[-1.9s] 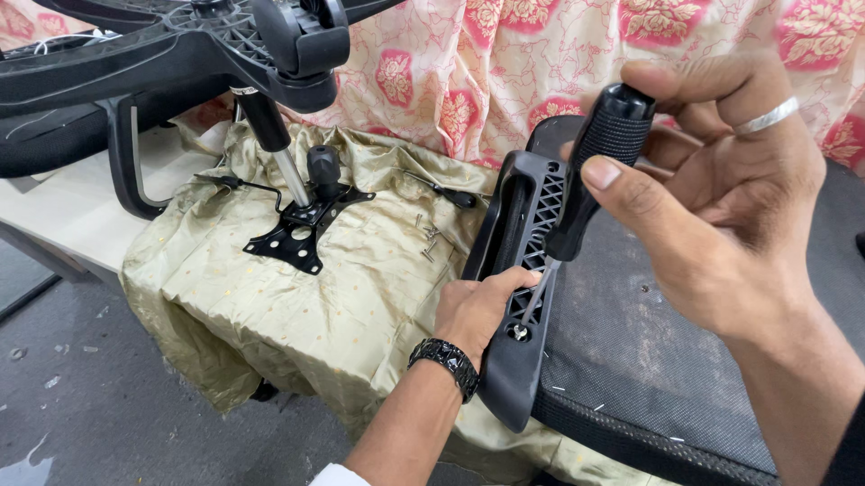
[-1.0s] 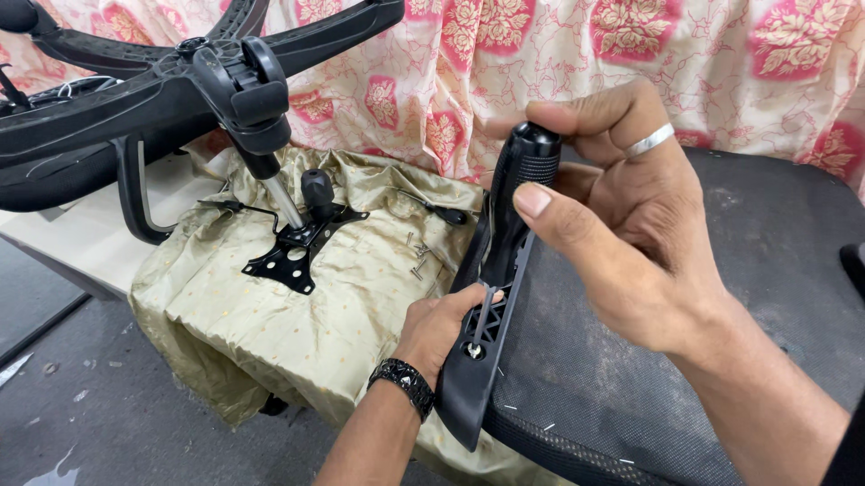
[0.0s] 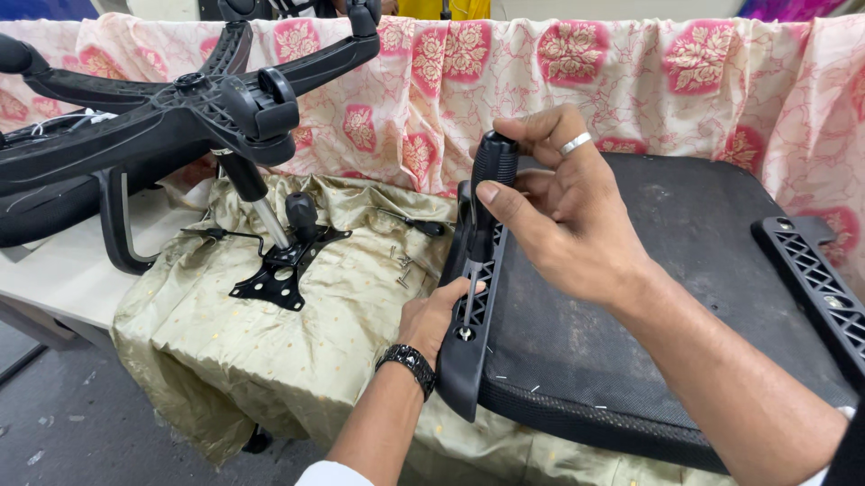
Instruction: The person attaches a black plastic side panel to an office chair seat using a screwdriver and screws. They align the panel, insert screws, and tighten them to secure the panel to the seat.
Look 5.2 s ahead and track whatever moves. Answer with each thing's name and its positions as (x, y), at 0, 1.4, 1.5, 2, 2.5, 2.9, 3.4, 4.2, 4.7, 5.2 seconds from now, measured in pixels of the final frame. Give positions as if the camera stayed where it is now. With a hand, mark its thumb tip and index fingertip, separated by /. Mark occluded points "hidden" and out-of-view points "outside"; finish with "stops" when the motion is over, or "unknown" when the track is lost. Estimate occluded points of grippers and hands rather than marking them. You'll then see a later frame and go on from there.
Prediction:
black-handled screwdriver: (482, 227) (488, 242) (488, 241) (480, 233) (474, 232) (469, 235) (480, 236) (472, 238) stops
silver screw: (465, 333) (480, 345) (480, 342) (479, 335) stops
right hand: (483, 191)/(503, 136) (472, 210)/(496, 147) (472, 207)/(495, 147) (470, 204)/(476, 143) (464, 211)/(467, 138) (459, 219)/(468, 149) (467, 222)/(482, 148) (460, 225)/(463, 152) (453, 229)/(455, 158) (449, 231)/(458, 155)

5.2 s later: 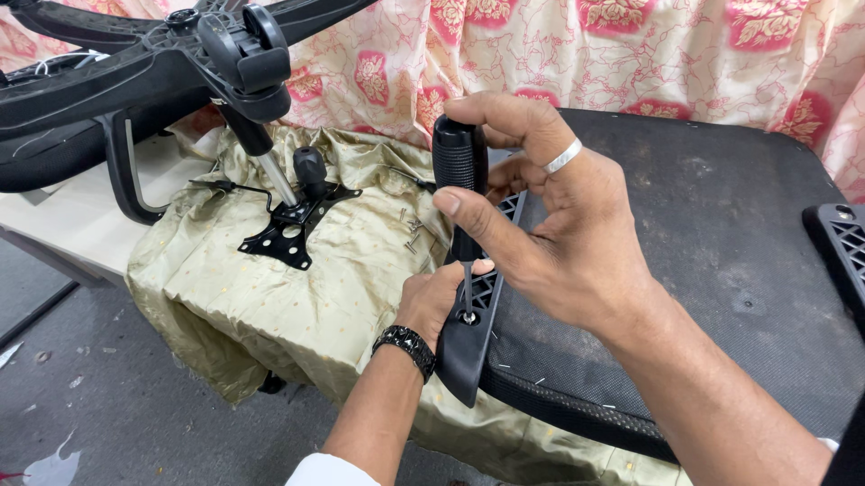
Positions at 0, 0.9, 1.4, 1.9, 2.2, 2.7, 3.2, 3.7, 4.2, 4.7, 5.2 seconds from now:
black-handled screwdriver: (464, 213) (474, 208) (474, 210) (474, 208) (471, 204) (464, 205) (473, 201) (467, 202) (471, 204) (477, 207) (480, 206)
right hand: (443, 202)/(456, 110) (449, 189)/(482, 103) (444, 198)/(482, 109) (442, 192)/(484, 110) (465, 185)/(483, 109) (438, 195)/(461, 104) (451, 170)/(475, 93) (468, 168)/(482, 108) (454, 177)/(480, 110) (447, 167)/(487, 107) (469, 179)/(496, 110)

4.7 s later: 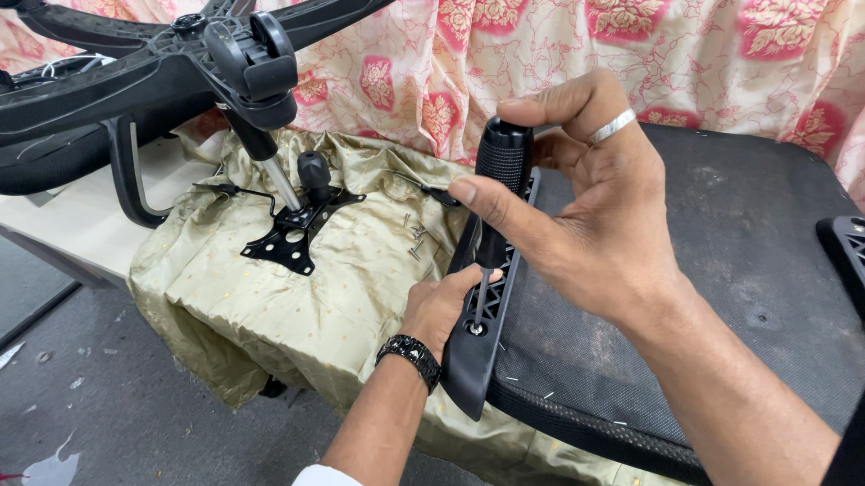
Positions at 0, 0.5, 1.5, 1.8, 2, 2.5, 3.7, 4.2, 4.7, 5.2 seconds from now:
black-handled screwdriver: (493, 220) (496, 219) (495, 217) (499, 220) (497, 219) (495, 221) (499, 224) (503, 221) (510, 220) (515, 220)
right hand: (463, 179)/(506, 117) (485, 191)/(514, 121) (484, 184)/(506, 113) (482, 180)/(509, 110) (489, 187)/(509, 113) (488, 205)/(512, 125) (489, 211)/(512, 128) (503, 188)/(527, 124) (499, 187)/(529, 112) (508, 176)/(536, 115)

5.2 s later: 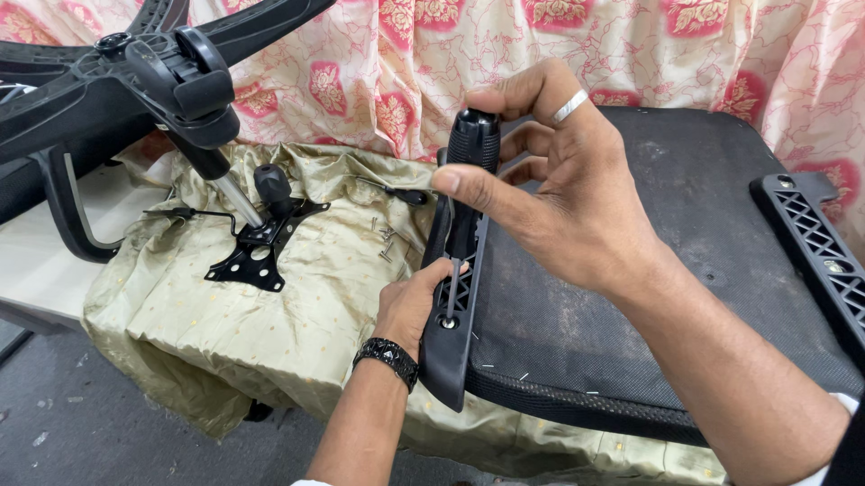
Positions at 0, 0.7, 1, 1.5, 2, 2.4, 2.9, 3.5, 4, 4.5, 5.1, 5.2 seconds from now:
black-handled screwdriver: (464, 213) (450, 209) (454, 212) (453, 209) (450, 211) (449, 212) (458, 202) (462, 191) (452, 196) (449, 201) stops
silver screw: (447, 323) (441, 319) (440, 315) (436, 312) (434, 312) (438, 309) (447, 291) (451, 289) (441, 298) (442, 303) stops
right hand: (452, 171)/(472, 110) (434, 174)/(455, 105) (447, 185)/(470, 117) (460, 196)/(474, 124) (458, 197)/(475, 121) (451, 206)/(470, 128) (457, 186)/(483, 114) (457, 171)/(483, 94) (453, 178)/(466, 98) (451, 175)/(459, 102) (441, 183)/(446, 110) (437, 183)/(445, 111)

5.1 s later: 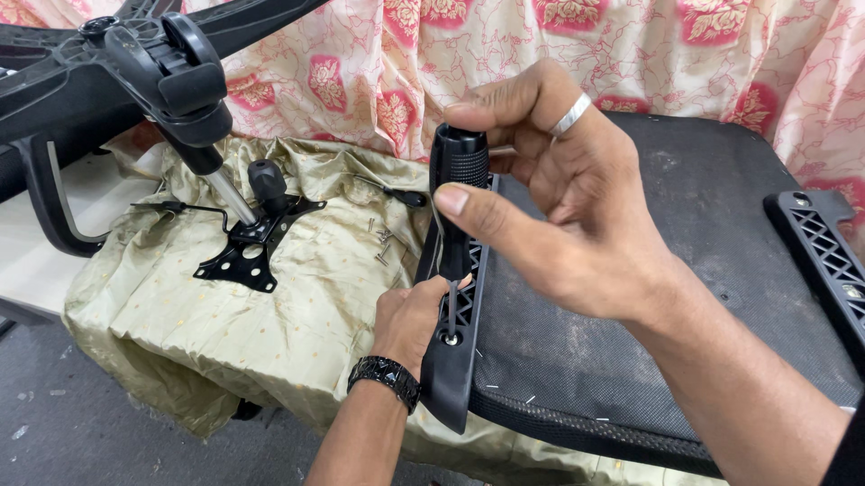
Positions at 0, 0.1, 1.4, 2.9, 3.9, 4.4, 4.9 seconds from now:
black-handled screwdriver: (456, 229) (451, 228) (455, 234) (450, 236) (448, 239) stops
right hand: (449, 206)/(456, 127) (445, 207)/(456, 128) (431, 226)/(453, 144) (438, 233)/(451, 136) (457, 228)/(474, 156) (448, 223)/(465, 154) (423, 218)/(459, 164)

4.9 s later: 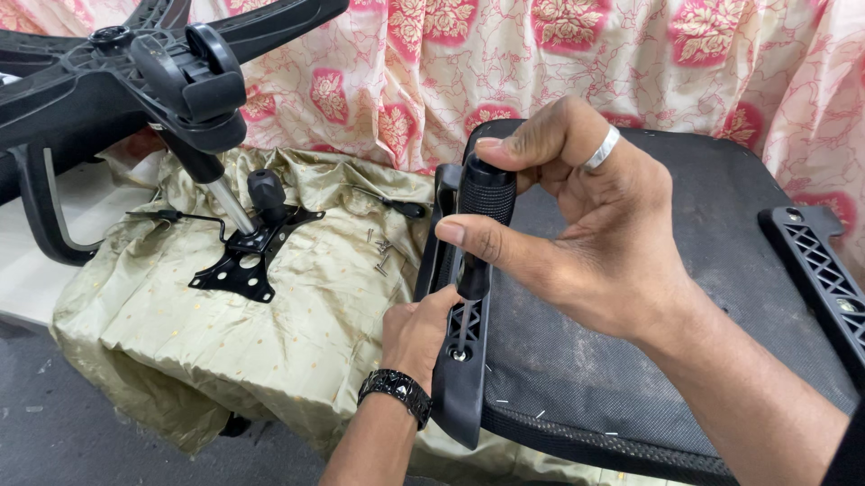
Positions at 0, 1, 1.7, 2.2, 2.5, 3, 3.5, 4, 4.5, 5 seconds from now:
black-handled screwdriver: (478, 250) (483, 247) (474, 251) (495, 245) (603, 176) (638, 291) (618, 301) (609, 294) (628, 299) (641, 309)
left hand: (463, 292)/(465, 313) (462, 295)/(464, 315) (462, 290)/(464, 314) (466, 288)/(462, 309) (463, 290)/(465, 305) (468, 291)/(460, 317) (468, 293)/(475, 318) (424, 270)/(434, 289) (377, 260)/(361, 263) (387, 268)/(363, 270)
right hand: (458, 226)/(495, 173) (454, 204)/(501, 169) (470, 221)/(495, 154) (487, 190)/(535, 146) (661, 93)/(671, 75) (611, 194)/(601, 196) (585, 216)/(578, 216) (578, 212)/(570, 211) (601, 208)/(593, 207) (620, 215)/(611, 213)

